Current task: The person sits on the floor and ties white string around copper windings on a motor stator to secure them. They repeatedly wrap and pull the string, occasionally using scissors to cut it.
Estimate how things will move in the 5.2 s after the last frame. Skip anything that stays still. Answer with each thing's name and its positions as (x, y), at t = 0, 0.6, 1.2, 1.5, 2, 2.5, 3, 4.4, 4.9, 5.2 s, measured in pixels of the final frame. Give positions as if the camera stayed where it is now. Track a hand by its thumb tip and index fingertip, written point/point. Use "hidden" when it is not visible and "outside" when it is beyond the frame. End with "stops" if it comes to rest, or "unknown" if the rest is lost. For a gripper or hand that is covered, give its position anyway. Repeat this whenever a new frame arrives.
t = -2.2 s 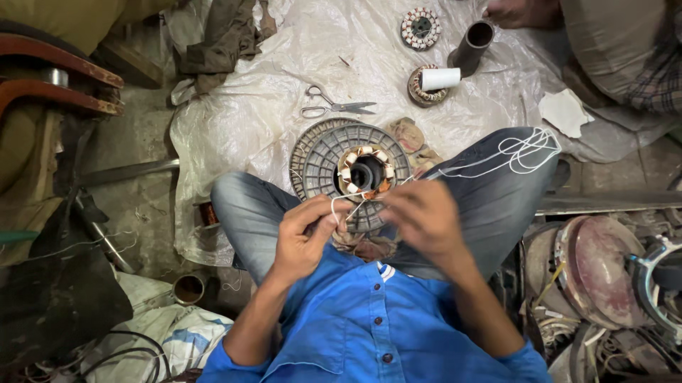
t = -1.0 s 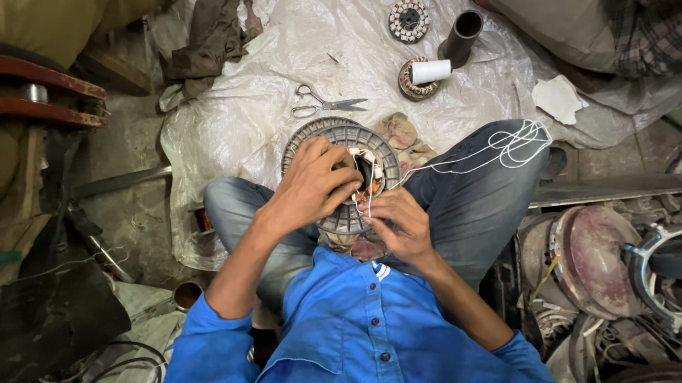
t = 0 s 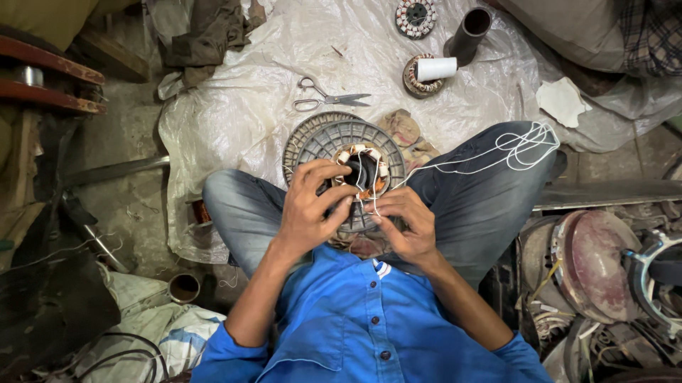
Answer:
white string: (410, 173) (411, 175) (414, 178) (409, 181) (411, 180) (410, 181) (411, 180) (432, 169) stops
right hand: (373, 216)/(377, 212) (374, 219)/(379, 216) (368, 220)/(371, 216) (362, 225)/(367, 223) (364, 221)/(370, 218) (366, 218)/(373, 217) (364, 221)/(369, 218) (365, 177)/(368, 174) stops

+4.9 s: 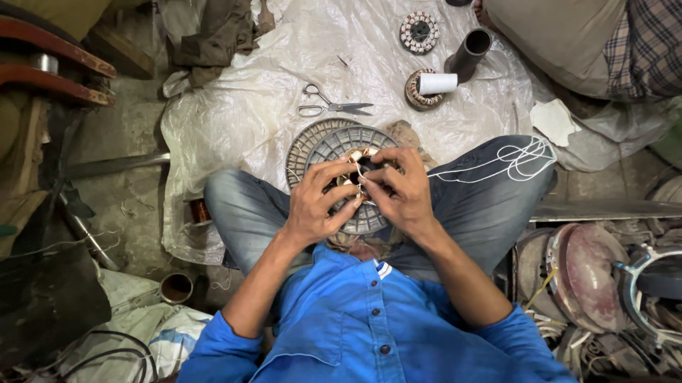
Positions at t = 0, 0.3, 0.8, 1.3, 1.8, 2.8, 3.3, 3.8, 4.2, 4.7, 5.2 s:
white string: (435, 174) (436, 174) (437, 173) (428, 251) (423, 228) (431, 220) (436, 219) (438, 217) (440, 218) (434, 218) (434, 219)
left hand: (359, 199)/(356, 188) (360, 200)/(359, 188) (361, 202)/(360, 189) (359, 200)/(358, 189) (362, 198)/(359, 188) (357, 194)/(359, 184) (227, 234)/(218, 223) (249, 243)/(235, 235) (253, 238)/(236, 226) (239, 247)/(218, 235) (238, 254)/(192, 242)
right hand: (364, 183)/(370, 174) (365, 182)/(370, 174) (381, 206)/(393, 192) (400, 345)/(397, 334) (351, 250)/(358, 240) (358, 211)/(363, 207) (359, 210)/(367, 207) (360, 208)/(369, 208) (362, 209)/(371, 211) (358, 210)/(368, 209) (358, 208)/(366, 207)

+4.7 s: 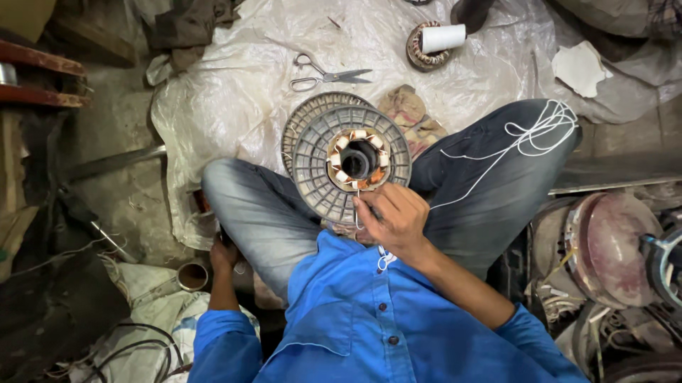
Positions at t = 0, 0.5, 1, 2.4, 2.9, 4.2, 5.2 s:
white string: (437, 206) (437, 207) (435, 208) (433, 212) (432, 208) (428, 210) (423, 213)
left hand: (245, 231)/(224, 220) (247, 236)/(201, 228) (229, 236)/(218, 234) (253, 228)/(239, 219) (221, 184)/(216, 179) (352, 195)/(357, 186) (350, 194)/(356, 182)
right hand: (356, 200)/(365, 199) (355, 198)/(363, 197) (355, 200)/(363, 198) (355, 204)/(363, 203) (357, 211)/(362, 207) (355, 221)/(357, 214) (360, 250)/(361, 250)

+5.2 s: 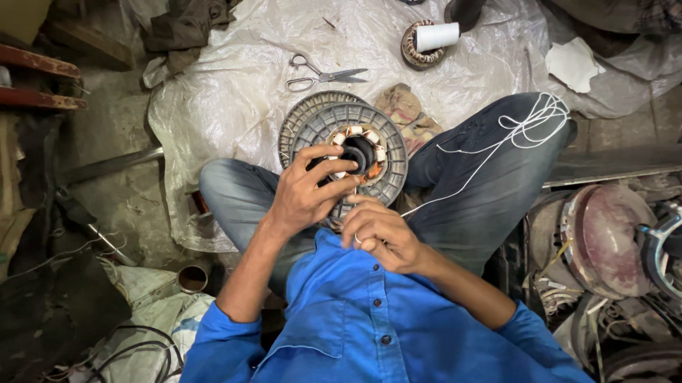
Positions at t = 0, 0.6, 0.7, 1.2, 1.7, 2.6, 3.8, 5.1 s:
white string: (420, 206) (417, 209) (417, 204) (426, 205) (427, 204) (452, 187) (446, 185) (446, 160)
left hand: (348, 191)/(353, 179) (350, 190)/(352, 180) (345, 190)/(353, 179) (373, 247)/(371, 239) (376, 247)/(369, 238) (376, 250)/(360, 217) (351, 206)/(351, 203) (355, 197)/(346, 194)
right hand: (359, 245)/(360, 245) (354, 245)/(361, 247) (343, 251)/(348, 248) (431, 137)/(437, 119) (455, 137)/(454, 138) (394, 223)/(390, 213) (375, 206)/(375, 197) (370, 157)/(368, 151)

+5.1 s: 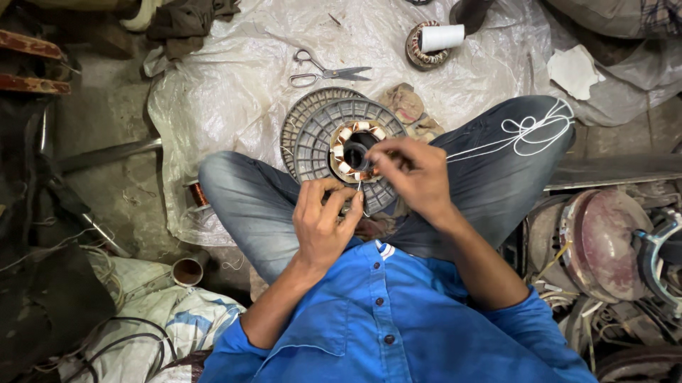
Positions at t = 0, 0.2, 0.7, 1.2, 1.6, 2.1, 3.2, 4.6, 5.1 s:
white string: (453, 159) (447, 160) (425, 166) (439, 215) (443, 188) (420, 162) (416, 171) (420, 157) (422, 159)
left hand: (359, 195)/(351, 191) (358, 196)/(360, 183) (378, 226)/(378, 219) (344, 234)/(352, 236) (346, 245)/(360, 250) (320, 199)/(352, 209) (339, 207)/(365, 221) (348, 224)/(365, 227) (351, 233)/(365, 230)
right hand: (376, 154)/(373, 148) (363, 168)/(364, 157) (393, 187)/(401, 170) (382, 271)/(376, 257) (379, 220)/(364, 208) (619, 105)/outside (428, 175)/(435, 172) (524, 120)/(531, 123) (446, 154)/(453, 153)

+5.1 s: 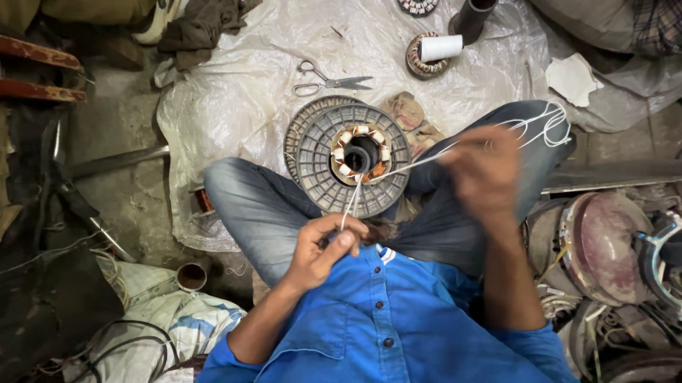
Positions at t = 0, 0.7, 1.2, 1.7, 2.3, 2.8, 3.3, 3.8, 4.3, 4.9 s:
white string: (420, 163) (423, 150) (425, 150) (423, 150) (425, 150) (426, 146) (426, 153) (425, 155) (425, 154) (433, 148)
left hand: (351, 234)/(364, 231) (347, 203)/(353, 189) (362, 187)/(370, 175) (358, 184)/(355, 174) (362, 183)/(360, 172) (358, 182)/(361, 171) (358, 187)/(360, 173) (360, 186)/(360, 173) stops
right hand: (444, 158)/(450, 156) (371, 195)/(374, 187) (381, 192)/(385, 187) (373, 203)/(376, 197) (372, 202)/(378, 195) (369, 201)/(374, 196) (373, 203)/(378, 199) (373, 204)/(379, 200) (373, 192)/(379, 188) (365, 165)/(371, 162)

